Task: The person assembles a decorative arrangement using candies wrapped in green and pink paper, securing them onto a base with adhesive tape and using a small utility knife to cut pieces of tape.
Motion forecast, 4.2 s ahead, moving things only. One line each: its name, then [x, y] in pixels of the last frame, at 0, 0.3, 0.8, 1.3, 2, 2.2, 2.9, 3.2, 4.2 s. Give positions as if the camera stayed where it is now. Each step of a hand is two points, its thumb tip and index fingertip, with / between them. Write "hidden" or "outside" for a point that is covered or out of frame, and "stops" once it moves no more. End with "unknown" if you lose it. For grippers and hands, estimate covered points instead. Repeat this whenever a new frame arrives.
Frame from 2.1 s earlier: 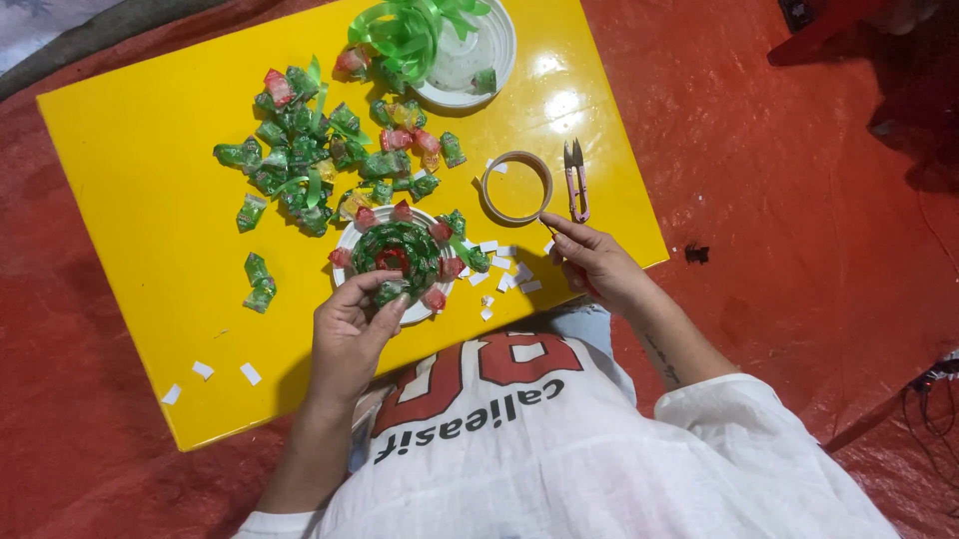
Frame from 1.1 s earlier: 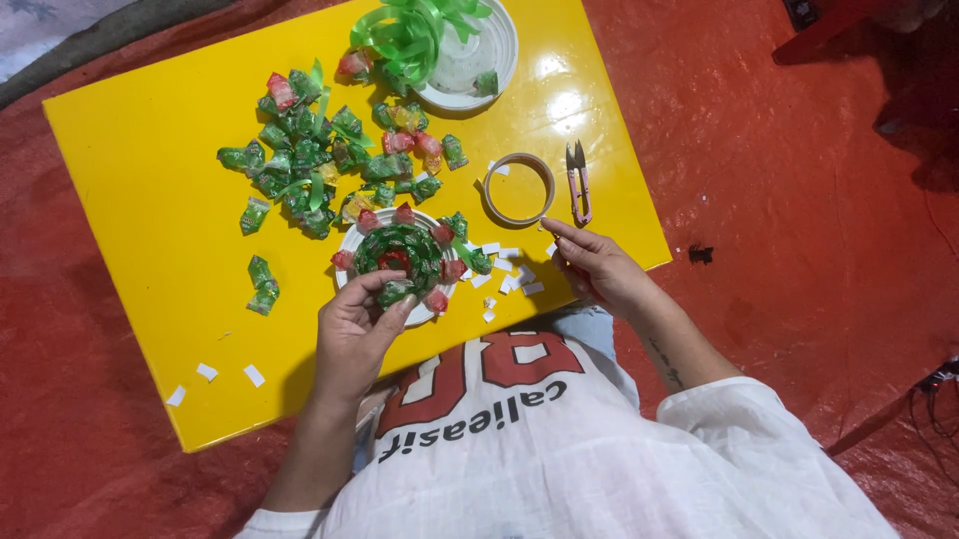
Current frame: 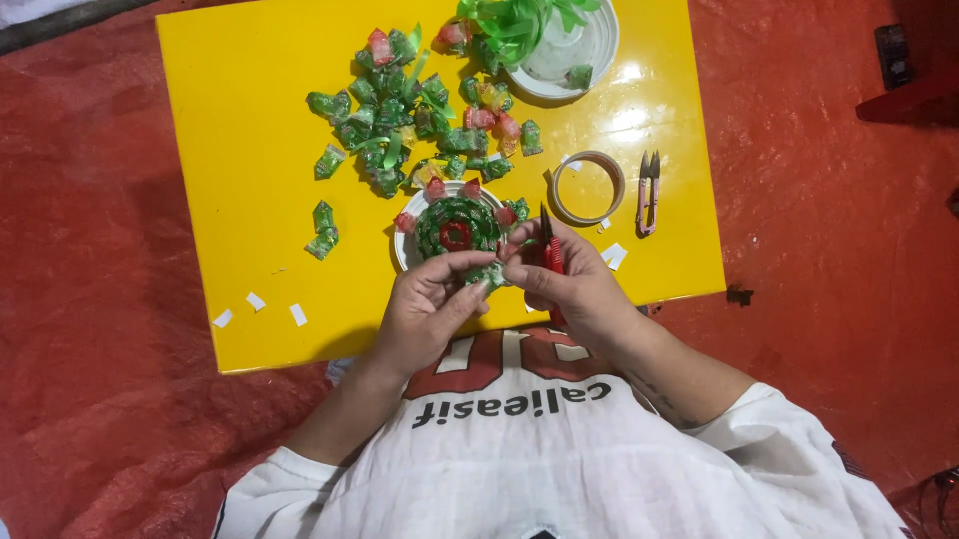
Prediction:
red thread snips: [551, 258] [553, 258] [544, 309] [545, 279] [535, 302] stops
right hand: [512, 274]/[512, 240] [512, 276]/[512, 240] [529, 321]/[515, 264] [540, 307]/[501, 279] [544, 309]/[505, 281] stops

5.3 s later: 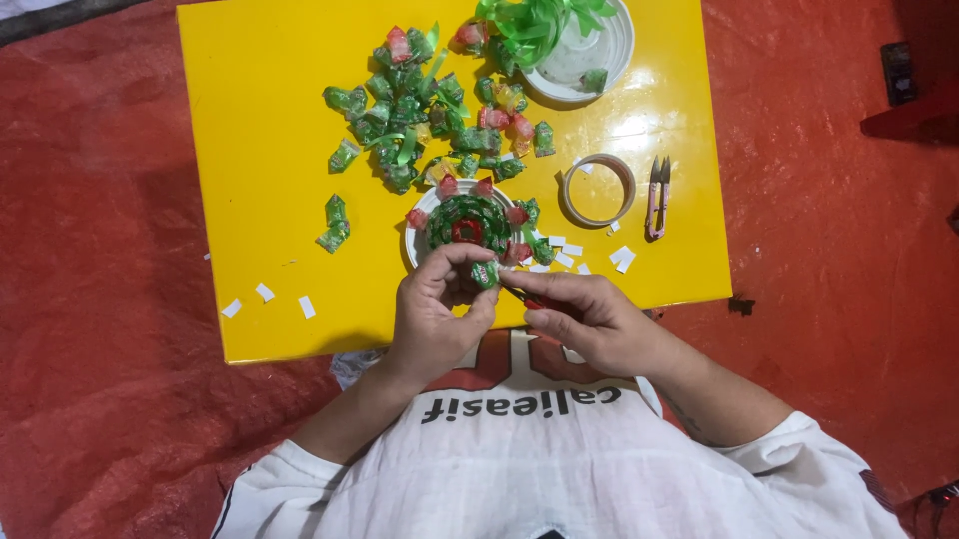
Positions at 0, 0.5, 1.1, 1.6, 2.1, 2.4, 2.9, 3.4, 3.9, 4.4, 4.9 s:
green wrapped candy: [484, 274] [479, 284] [485, 270] [486, 278] [486, 282] [482, 269] [485, 274] [487, 279] [496, 266] [488, 278] [487, 307]
red thread snips: [535, 304] [545, 313] [530, 303] [528, 306] [549, 323] [530, 310] [535, 309] [535, 308] [538, 304] [542, 299] [648, 273]
left hand: [493, 298]/[492, 260] [490, 305]/[492, 272] [494, 292]/[481, 248] [491, 300]/[473, 255] [484, 305]/[480, 261] [485, 294]/[473, 250] [490, 295]/[476, 256] [491, 300]/[474, 259] [501, 303]/[500, 256] [495, 289]/[507, 264] [493, 319]/[508, 301]
right hand: [538, 320]/[505, 283] [550, 306]/[506, 276] [534, 313]/[504, 273] [528, 314]/[499, 280] [541, 312]/[505, 286] [529, 323]/[495, 264] [539, 324]/[507, 274] [528, 310]/[499, 267] [538, 295]/[514, 259] [553, 312]/[522, 271] [644, 246]/[626, 201]

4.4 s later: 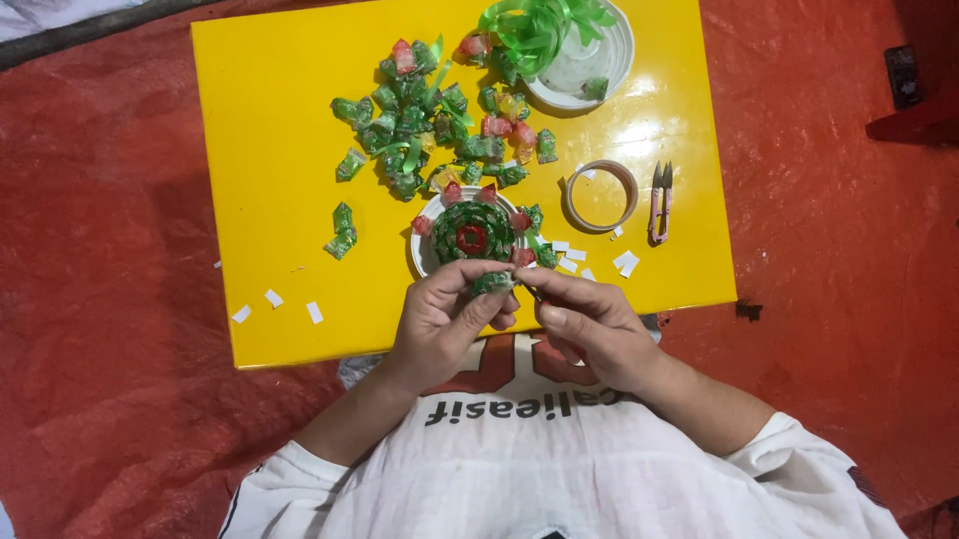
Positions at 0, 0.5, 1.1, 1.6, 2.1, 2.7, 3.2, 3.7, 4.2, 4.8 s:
green wrapped candy: [491, 283] [490, 311] [484, 268] [490, 272] [506, 289] [510, 291] [497, 291] stops
red thread snips: [544, 304] [648, 278] [526, 310] [552, 290] [557, 288] [548, 289] [535, 310] [546, 320] stops
left hand: [498, 294]/[510, 269] [496, 323]/[511, 305] [466, 278]/[479, 247] [496, 297]/[485, 271] [494, 302]/[498, 292] [511, 305]/[498, 299] [500, 310]/[489, 284] [497, 309]/[496, 291] stops
right hand: [555, 316]/[524, 276] [644, 252]/[626, 207] [524, 325]/[499, 265] [526, 311]/[531, 237] [528, 306]/[540, 237] [527, 301]/[528, 236] [548, 328]/[515, 280] [554, 325]/[510, 291] stops

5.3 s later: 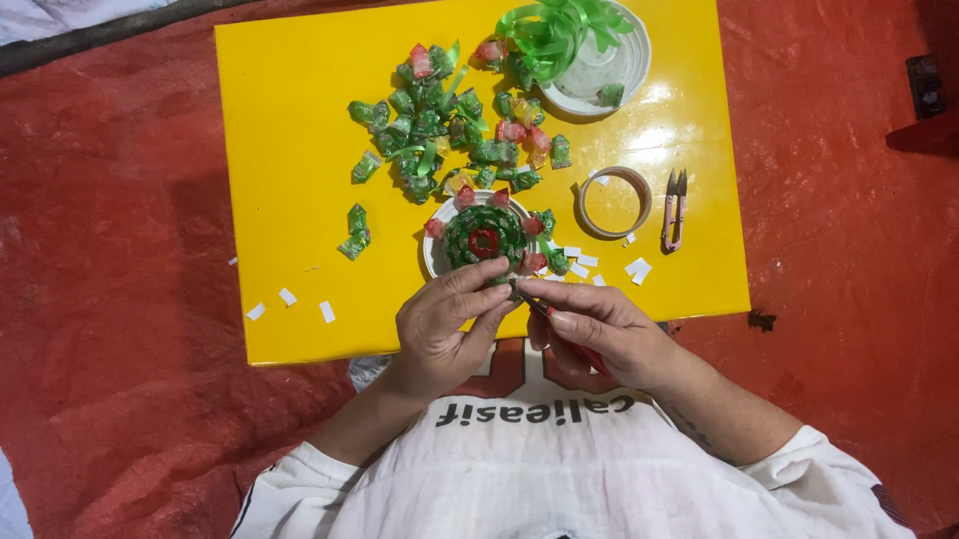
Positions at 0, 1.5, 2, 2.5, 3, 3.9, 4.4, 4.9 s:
green wrapped candy: [509, 286] [524, 265] [520, 269] [513, 272] [511, 276] [525, 280] [505, 277] [511, 290]
red thread snips: [556, 320] [542, 302] [546, 303] [546, 312] [567, 323] [569, 306] [550, 305] [543, 312]
left hand: [509, 305]/[513, 289] [511, 298]/[512, 274] [497, 287]/[504, 278] [506, 290]/[505, 274] [486, 280]/[490, 262] [520, 295]/[524, 266] [509, 294]/[505, 269] [509, 308]/[493, 297]
right hand: [567, 326]/[524, 288] [548, 310]/[521, 269] [557, 312]/[526, 274] [552, 317]/[520, 266] [576, 328]/[534, 260] [542, 316]/[543, 251] [549, 325]/[536, 256] [551, 326]/[519, 272]

